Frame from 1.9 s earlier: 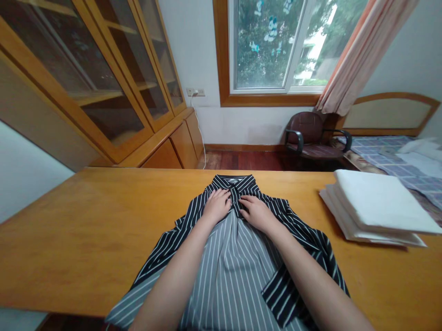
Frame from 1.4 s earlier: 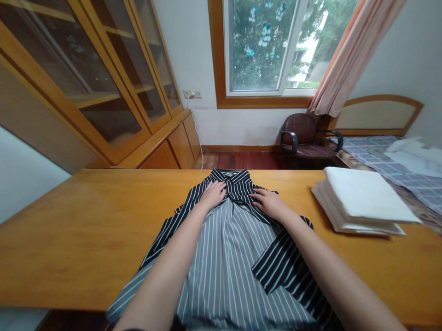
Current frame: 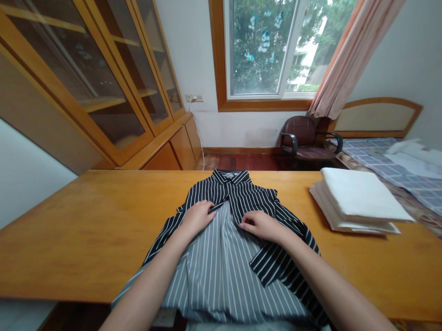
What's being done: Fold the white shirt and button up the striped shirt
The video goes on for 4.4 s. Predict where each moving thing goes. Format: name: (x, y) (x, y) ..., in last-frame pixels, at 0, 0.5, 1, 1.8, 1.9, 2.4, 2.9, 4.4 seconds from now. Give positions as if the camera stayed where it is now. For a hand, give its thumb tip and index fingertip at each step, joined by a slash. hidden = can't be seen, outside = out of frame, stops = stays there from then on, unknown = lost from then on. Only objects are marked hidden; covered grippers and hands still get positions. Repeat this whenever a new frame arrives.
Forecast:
black and white striped shirt: (231, 242) (232, 242) (232, 241) (232, 238) (232, 237) (232, 236) (232, 234) (232, 231)
left hand: (215, 212)/(215, 209) (230, 221)/(233, 221) (223, 209)/(225, 209) (225, 195)/(224, 198) (225, 194)/(224, 197) (224, 197)/(225, 196) (228, 204)/(229, 201) (230, 201)/(231, 199)
right hand: (241, 225)/(243, 228) (243, 215)/(245, 221) (238, 215)/(241, 216) (237, 200)/(237, 205) (237, 201)/(238, 205) (234, 205)/(238, 204) (236, 204)/(240, 203) (237, 196)/(237, 199)

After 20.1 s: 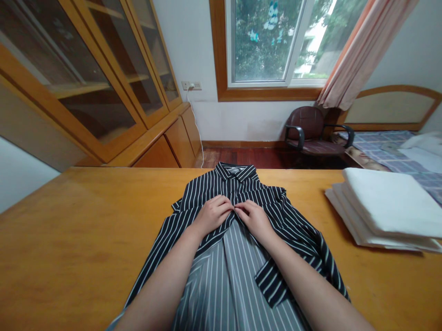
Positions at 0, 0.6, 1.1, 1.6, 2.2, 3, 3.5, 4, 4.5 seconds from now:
black and white striped shirt: (235, 246) (236, 247) (236, 247) (236, 247) (236, 247) (236, 248) (234, 250) (236, 253) (237, 257)
left hand: (231, 210)/(234, 211) (231, 209)/(234, 210) (231, 209)/(234, 212) (230, 207)/(233, 207) (227, 207)/(232, 201) (231, 208)/(232, 194) (231, 205)/(231, 190) (227, 208)/(229, 203) (224, 262)/(229, 253)
right hand: (236, 209)/(233, 208) (238, 206)/(234, 207) (237, 210)/(236, 210) (238, 209)/(237, 211) (236, 213)/(232, 210) (249, 206)/(241, 204) (254, 230)/(247, 218) (258, 235)/(252, 221) (259, 234)/(253, 221)

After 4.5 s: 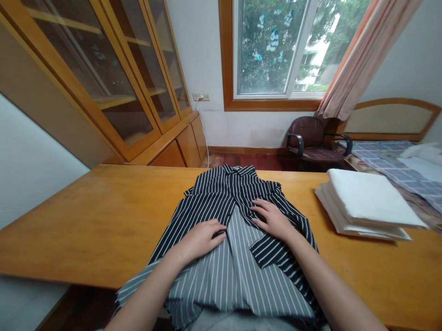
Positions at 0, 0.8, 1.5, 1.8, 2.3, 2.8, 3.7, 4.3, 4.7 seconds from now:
left hand: (225, 235)/(230, 231) (228, 218)/(233, 214) (229, 217)/(231, 216) (230, 216)/(231, 217) (229, 218)/(232, 216) (229, 218)/(232, 217) (232, 214)/(231, 216) (236, 216)/(237, 217) (235, 214)/(236, 214)
right hand: (254, 220)/(250, 210) (250, 221)/(252, 216) (248, 213)/(246, 214) (244, 207)/(244, 210) (242, 212)/(240, 212) (239, 215)/(235, 213) (241, 213)/(238, 213) (242, 210)/(240, 210) (243, 210)/(241, 209)

